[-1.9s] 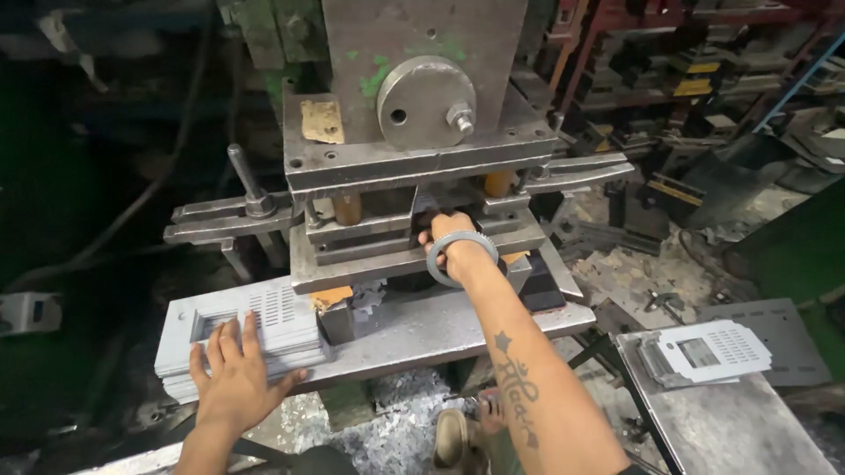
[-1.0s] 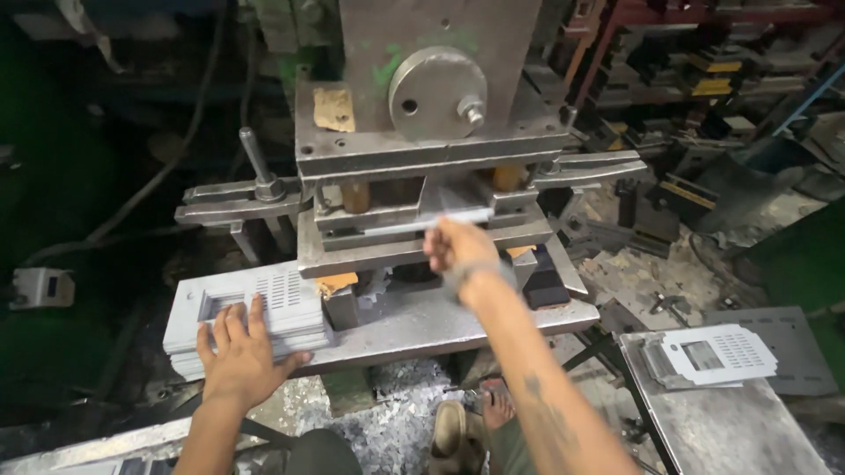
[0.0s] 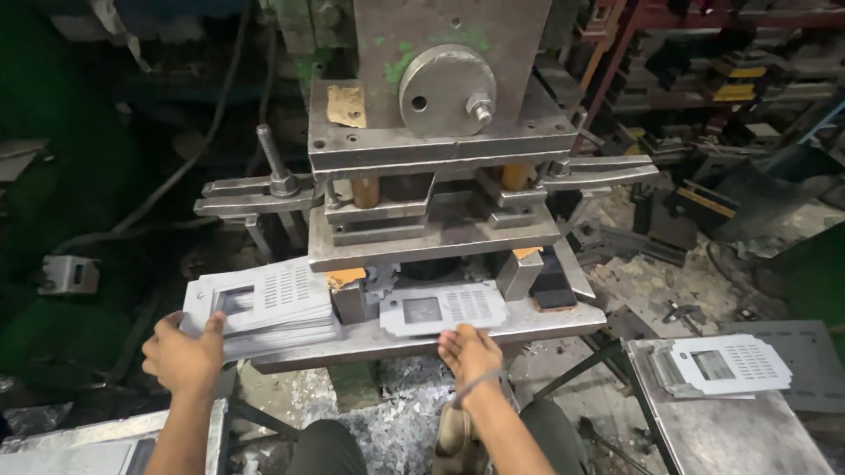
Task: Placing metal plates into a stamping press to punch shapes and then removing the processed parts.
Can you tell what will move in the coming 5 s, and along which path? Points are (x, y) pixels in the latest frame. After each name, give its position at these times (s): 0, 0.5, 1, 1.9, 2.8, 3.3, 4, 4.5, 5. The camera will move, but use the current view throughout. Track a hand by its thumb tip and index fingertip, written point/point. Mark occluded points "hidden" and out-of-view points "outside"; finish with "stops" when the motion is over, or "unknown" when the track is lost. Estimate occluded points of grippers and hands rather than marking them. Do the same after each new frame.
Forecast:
grey slotted metal plate: (442, 309) (436, 285) (434, 271) (435, 311) stops
grey slotted metal plate: (257, 296) (256, 297) (255, 296) (240, 314) (255, 297) (446, 214) (453, 195) (460, 198) (455, 201)
grey slotted metal plate: hidden hidden hidden hidden hidden (240, 317) (240, 317) (234, 313) (200, 348)
left hand: (221, 321)/(175, 321) (221, 318)/(171, 322) (220, 317)/(170, 320) (163, 372)/(182, 375) (159, 356)/(176, 351) (365, 266)/(388, 266) (229, 398)/(250, 395) (177, 355)/(186, 353) (151, 393)/(154, 389)
right hand: (463, 325)/(459, 326) (452, 298)/(447, 302) (446, 279)/(442, 282) (437, 363)/(431, 379) (428, 371)/(418, 385) (448, 221)/(436, 223) (451, 207)/(443, 207) (457, 213)/(450, 213) (459, 218)/(452, 217)

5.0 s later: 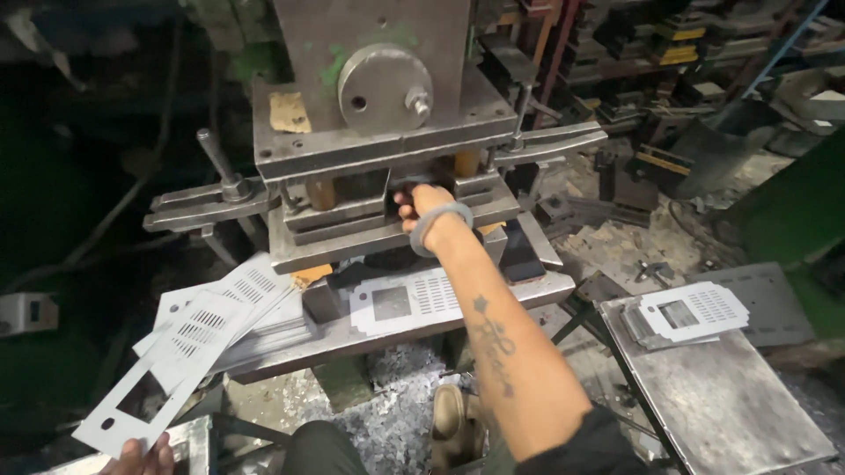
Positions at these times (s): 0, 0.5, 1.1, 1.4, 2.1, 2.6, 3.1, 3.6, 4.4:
grey slotted metal plate: (409, 187) (396, 297) (404, 305) (404, 305) (404, 305) (404, 305) (404, 305) hidden hidden
grey slotted metal plate: (166, 372) (179, 355) (401, 201) (401, 188) (407, 185) (406, 190) (408, 255) (409, 301) (409, 301)
grey slotted metal plate: hidden hidden (211, 322) (211, 322) (214, 323) (210, 329) (152, 354) (388, 243) (408, 187)
left hand: (121, 426)/(127, 420) (126, 419)/(131, 402) (327, 259)/(342, 259) (293, 382)/(310, 371) (146, 380)/(168, 381) (153, 395)/(166, 401) (87, 436)/(95, 420) (305, 283)/(325, 280) (258, 360)/(220, 322)
right hand: (414, 203)/(407, 203) (432, 319)/(428, 326) (406, 214)/(394, 215) (400, 198)/(397, 209) (411, 197)/(404, 205) (412, 200)/(404, 198) (436, 279)/(430, 288) (416, 292)/(405, 304) (420, 192)/(411, 190)

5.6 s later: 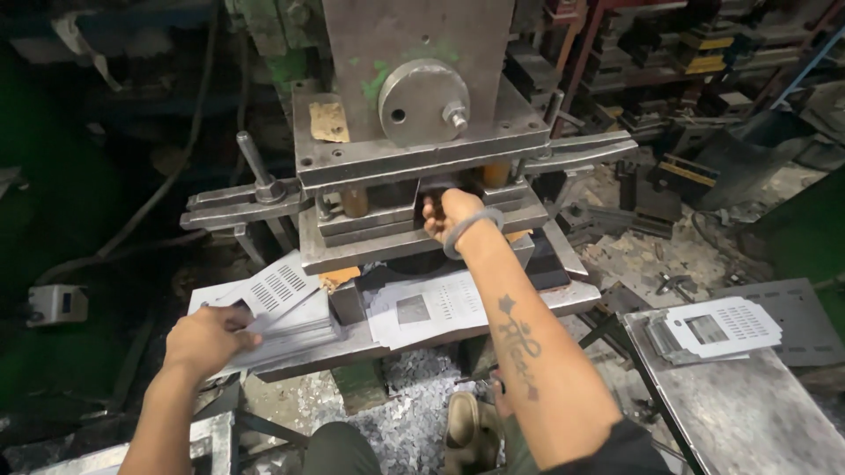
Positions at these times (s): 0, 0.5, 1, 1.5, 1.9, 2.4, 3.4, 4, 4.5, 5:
grey slotted metal plate: (437, 197) (434, 300) (429, 305) (429, 305) (429, 305) (429, 305) (429, 305) hidden hidden hidden
grey slotted metal plate: (257, 301) (245, 318) (348, 331) (431, 211) (431, 188) (432, 187) (432, 188) (428, 300) stops
left hand: (257, 343)/(245, 326) (245, 357)/(234, 334) (348, 382)/(338, 352) (322, 332)/(276, 284) (309, 360)/(269, 300) (306, 359)/(267, 300) (305, 363)/(265, 302) (418, 433)/(412, 413) unknown
right hand: (439, 203)/(431, 201) (469, 321)/(462, 323) (396, 361)/(382, 347) (462, 219)/(456, 227) (429, 192)/(422, 200) (436, 201)/(427, 202) (433, 201)/(426, 202) (444, 355)/(433, 382) (392, 292)/(397, 307) (393, 368)/(410, 371)

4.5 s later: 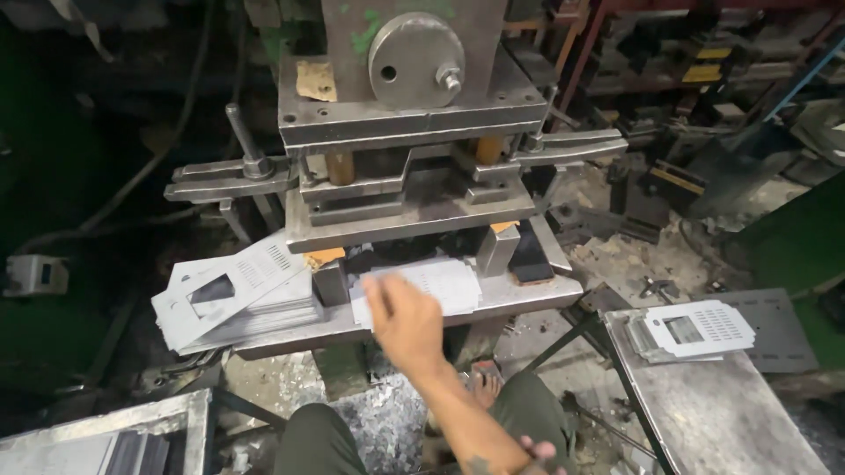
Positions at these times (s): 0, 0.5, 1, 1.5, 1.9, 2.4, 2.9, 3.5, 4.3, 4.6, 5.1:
grey slotted metal plate: (234, 286) (234, 286) (233, 280) (251, 372) (406, 292) (410, 193) (422, 177) (420, 179) (422, 183) (412, 196) (428, 290)
right hand: (377, 283)/(381, 298) (374, 361)/(391, 365) (409, 405)/(412, 418) (363, 429)/(361, 436) (426, 303)/(419, 301) (424, 211)/(415, 213) (429, 186)/(421, 191) (431, 192)/(425, 188) (430, 189)/(421, 189) (431, 210)/(426, 218) (456, 319)/(449, 334)

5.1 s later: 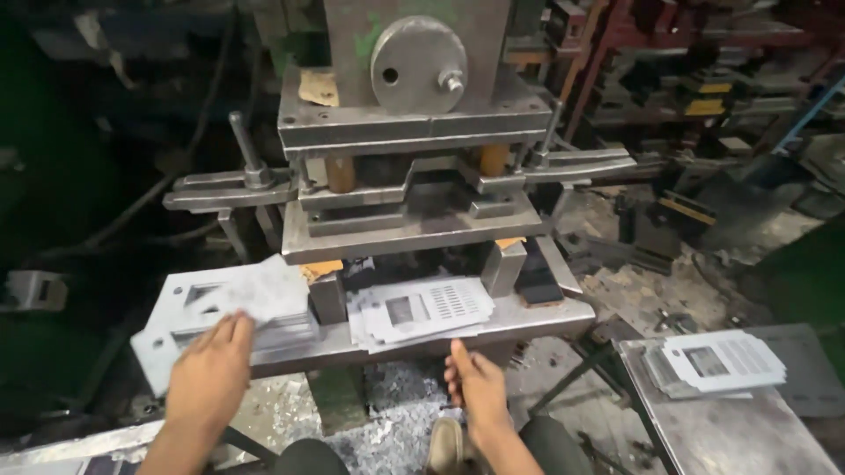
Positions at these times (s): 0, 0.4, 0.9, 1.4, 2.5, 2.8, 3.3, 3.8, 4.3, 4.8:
grey slotted metal plate: (224, 317) (258, 324) (436, 230) (431, 200) (430, 198) (428, 201) (411, 224) (423, 313) stops
grey slotted metal plate: hidden (236, 304) (236, 304) (236, 304) (236, 304) (236, 304) (236, 304) (248, 310) (363, 371) (408, 363)
left hand: (245, 356)/(238, 318) (251, 348)/(261, 324) (375, 307)/(373, 268) (295, 374)/(232, 301) (296, 371)/(230, 301) (297, 371)/(230, 303) (280, 370)/(219, 300) (220, 357)/(221, 322) (354, 443)/(338, 398) (359, 417)/(363, 378)
right hand: (456, 349)/(449, 364) (414, 343)/(394, 355) (472, 230)/(459, 232) (423, 212)/(416, 224) (431, 210)/(425, 212) (430, 211)/(422, 212) (440, 237)/(431, 244) (454, 358)/(440, 376) (361, 387)/(359, 394) (429, 369)/(422, 368)

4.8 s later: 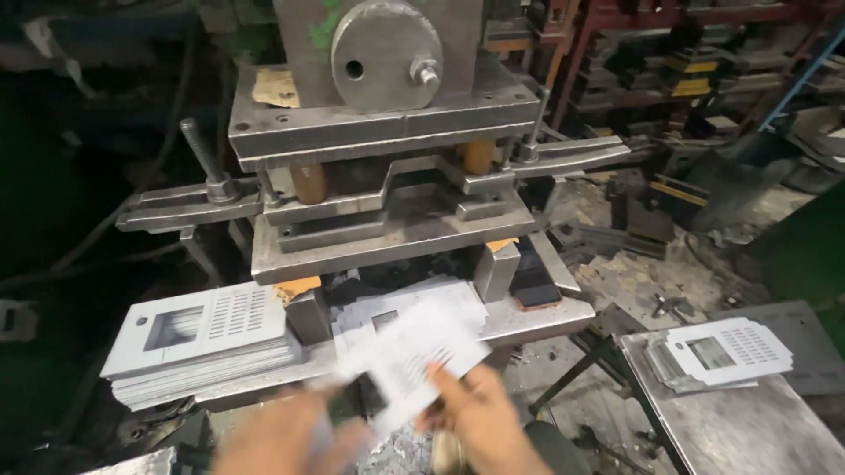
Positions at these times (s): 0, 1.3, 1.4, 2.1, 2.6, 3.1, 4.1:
grey slotted metal plate: (393, 373) (409, 193) (411, 189) (410, 193) (408, 194) (405, 198) (403, 320)
grey slotted metal plate: (199, 327) (199, 327) (199, 327) (199, 327) (199, 327) (199, 327) (162, 333)
left hand: (347, 428)/(349, 386) (286, 369)/(221, 305) (285, 369)/(220, 306) (284, 367)/(222, 305) (285, 366)/(222, 304) (288, 370)/(220, 306) (119, 359)/(142, 320)
right hand: (419, 374)/(412, 372) (405, 206)/(396, 222) (408, 209)/(399, 220) (411, 204)/(401, 208) (411, 204)/(399, 209) (409, 203)/(404, 203) (456, 396)/(446, 412)

